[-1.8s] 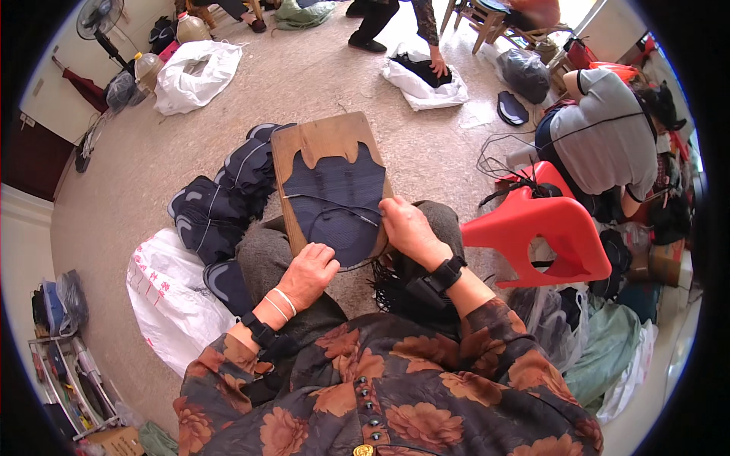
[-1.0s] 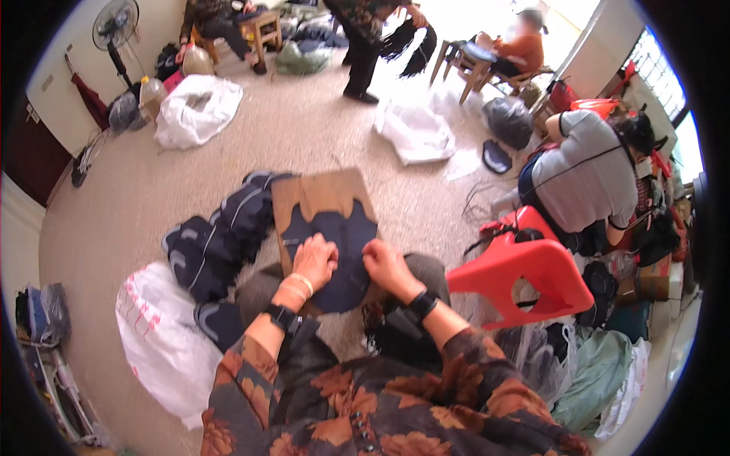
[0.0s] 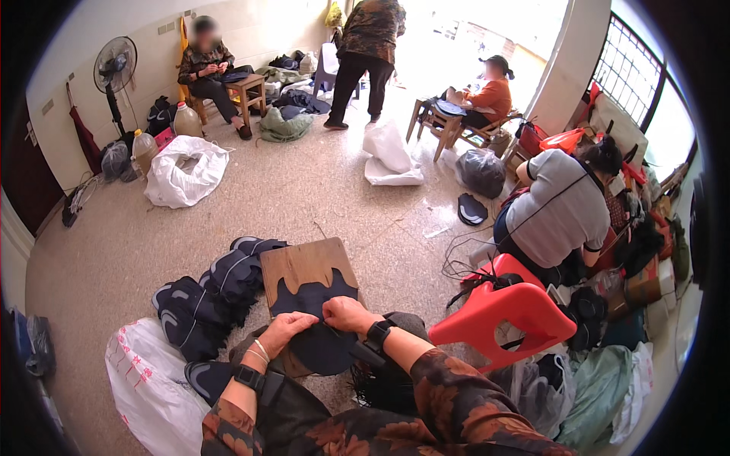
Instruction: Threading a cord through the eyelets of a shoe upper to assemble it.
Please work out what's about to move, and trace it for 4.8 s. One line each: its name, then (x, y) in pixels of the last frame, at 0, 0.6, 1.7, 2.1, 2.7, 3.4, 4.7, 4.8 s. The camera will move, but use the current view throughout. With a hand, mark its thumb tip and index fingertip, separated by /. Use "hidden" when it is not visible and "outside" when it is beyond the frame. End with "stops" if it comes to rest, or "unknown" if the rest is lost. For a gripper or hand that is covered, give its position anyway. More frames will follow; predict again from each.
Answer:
navy fabric shoe upper: (318, 319) (317, 322) (320, 325) (321, 325) (318, 330) (327, 318) (336, 320) (337, 319)
black cord lace: (322, 323) (316, 322) (319, 314) (318, 312) (313, 318) (331, 313) (352, 298) (358, 289)
left hand: (315, 330)/(319, 323) (310, 322)/(308, 321) (312, 311)/(311, 313) (314, 309)/(313, 310) (301, 316)/(299, 315) (304, 342)/(292, 327) (334, 357)/(324, 333) (333, 358)/(323, 333)
right hand: (327, 319)/(329, 315) (325, 321)/(327, 318) (325, 308)/(324, 312) (321, 311)/(323, 315) (317, 317)/(318, 321) (338, 306)/(334, 312) (371, 265)/(367, 268) (384, 249)/(380, 251)

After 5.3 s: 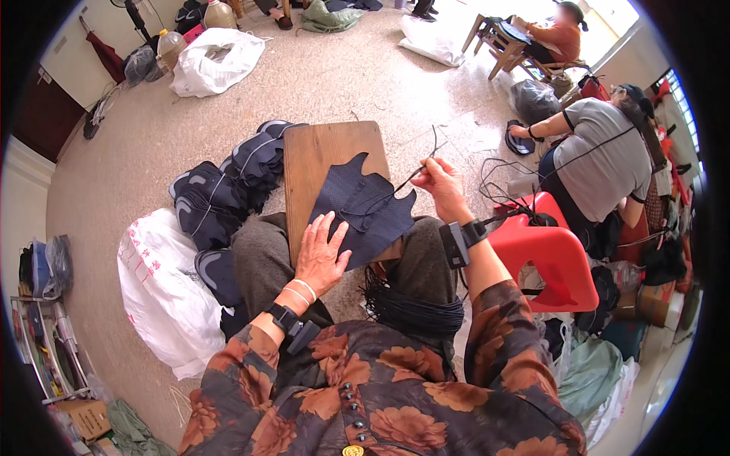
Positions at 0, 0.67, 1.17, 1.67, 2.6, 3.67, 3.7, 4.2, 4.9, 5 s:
navy fabric shoe upper: (360, 210) (354, 217) (354, 221) (346, 221) (349, 220) (357, 218) (357, 218) (359, 221) (354, 227) (355, 228)
black cord lace: (396, 190) (391, 190) (381, 196) (347, 219) (340, 223) (385, 198) (385, 198) (388, 196) (374, 216) (374, 215)
left hand: (347, 253)/(346, 223) (344, 258)/(339, 232) (337, 244)/(332, 233) (336, 241)/(330, 231) (338, 236)/(334, 221) (363, 233)/(353, 230) (363, 232)/(354, 229) (361, 232)/(350, 231) (353, 224)/(347, 220) (353, 225)/(346, 217)
right hand: (427, 158)/(422, 162) (425, 155)/(416, 160) (400, 162)/(391, 169) (352, 219)/(357, 218) (347, 223)/(351, 222) (388, 188)/(377, 190) (388, 189)/(378, 191) (399, 178)/(389, 181) (379, 209)/(371, 216) (379, 208)/(372, 214)

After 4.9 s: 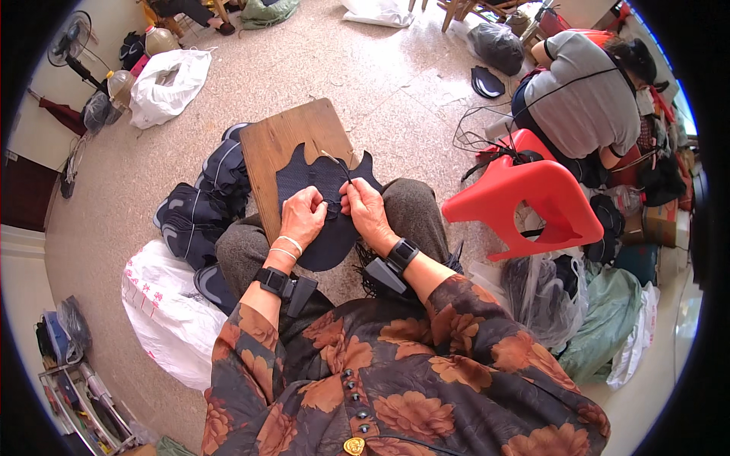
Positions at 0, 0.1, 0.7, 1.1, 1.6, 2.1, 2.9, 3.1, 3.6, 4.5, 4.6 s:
black cord lace: (344, 192) (344, 191) (342, 162) (336, 164) (359, 150) (351, 148) (329, 159) (317, 177) (304, 184) (310, 183) (312, 183)
left hand: (326, 205)/(319, 203) (326, 206)/(317, 200) (330, 232)/(288, 195) (344, 208)/(296, 179) (340, 214)/(298, 184) (341, 211)/(302, 182) (331, 165)/(340, 166) (322, 158)/(328, 155) (299, 146)/(302, 141) (307, 147)/(305, 144) (311, 145)/(309, 143)
right hand: (348, 184)/(341, 193) (347, 183)/(342, 190) (350, 110)/(341, 121) (339, 121)/(328, 132) (349, 99)/(345, 108) (338, 116)/(331, 123) (341, 141)/(326, 138) (331, 189)/(322, 180) (325, 216)/(321, 201) (320, 182)/(309, 176) (320, 184)/(309, 180)

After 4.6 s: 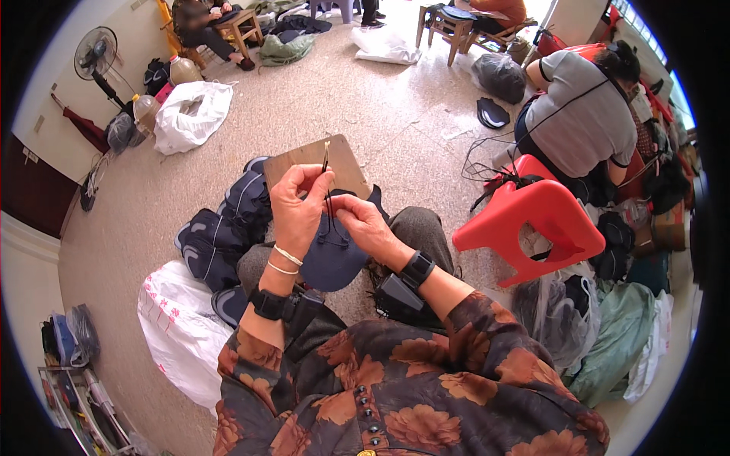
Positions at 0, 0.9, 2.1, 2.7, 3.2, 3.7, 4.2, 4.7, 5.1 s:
black cord lace: (330, 207) (326, 208) (325, 237) (332, 239) (330, 239) (326, 240) (325, 237) (333, 239) (351, 241)
left hand: (330, 174)/(328, 172) (311, 178)/(311, 180) (296, 226)/(299, 220) (318, 228)/(317, 226) (312, 231)/(310, 230) (308, 239)/(309, 236) (318, 234)/(315, 230) (320, 237)/(317, 234) (342, 235)/(339, 232)
right hand: (337, 210)/(327, 207) (337, 217)/(339, 217) (355, 230)/(365, 237) (354, 232)/(359, 236) (345, 227)/(341, 224) (339, 238)/(335, 233) (339, 234)/(335, 232) (350, 220)/(346, 220) (369, 237)/(370, 236)

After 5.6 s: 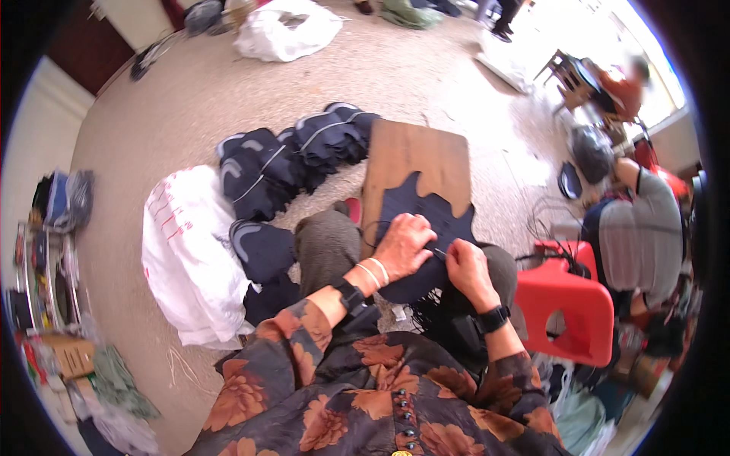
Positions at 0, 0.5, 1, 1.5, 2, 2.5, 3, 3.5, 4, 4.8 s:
black cord lace: (439, 252) (442, 252) (441, 250) (443, 248) (432, 246) (425, 245) (430, 247) (434, 246) (401, 235) (417, 240)
left hand: (429, 254)/(432, 239) (435, 252)/(437, 240) (434, 251)/(434, 240) (435, 250)/(435, 238) (423, 244)/(425, 234) (418, 241)/(423, 235) (422, 237)/(424, 236) (423, 243)/(423, 241) (340, 191)/(340, 186) (390, 228)/(390, 224)
right hand: (451, 250)/(453, 253) (455, 254)/(454, 252) (451, 255)/(451, 256) (451, 252)/(451, 253) (445, 254)/(447, 250) (442, 248)/(443, 247) (446, 247)/(447, 243) (443, 242)/(442, 242) (440, 248)/(441, 249) (462, 250)/(459, 247)

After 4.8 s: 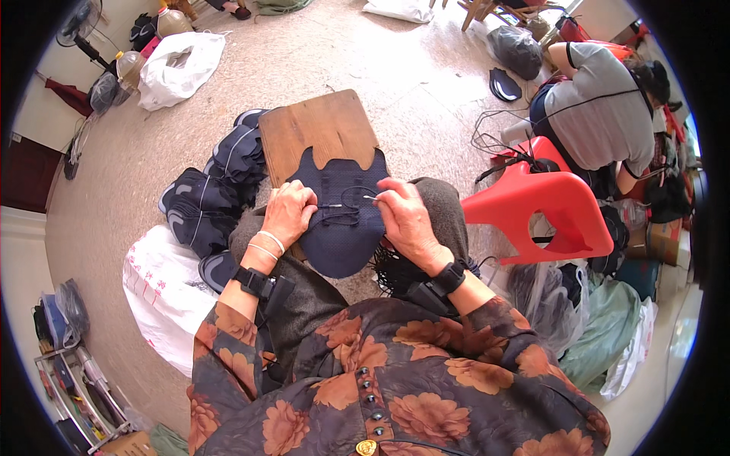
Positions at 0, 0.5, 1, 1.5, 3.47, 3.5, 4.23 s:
black cord lace: (340, 207) (344, 207) (351, 210) (347, 210) (357, 209) stops
left hand: (314, 208)/(311, 203) (325, 211)/(321, 206) (335, 205)/(334, 202) (330, 211)/(331, 191) (345, 206)/(342, 201) stops
right hand: (386, 198)/(382, 196) (374, 205)/(371, 205) (377, 189)/(372, 191) (373, 193)/(365, 193) (371, 223)/(377, 215) (370, 223)/(377, 215) (376, 207)/(379, 203)

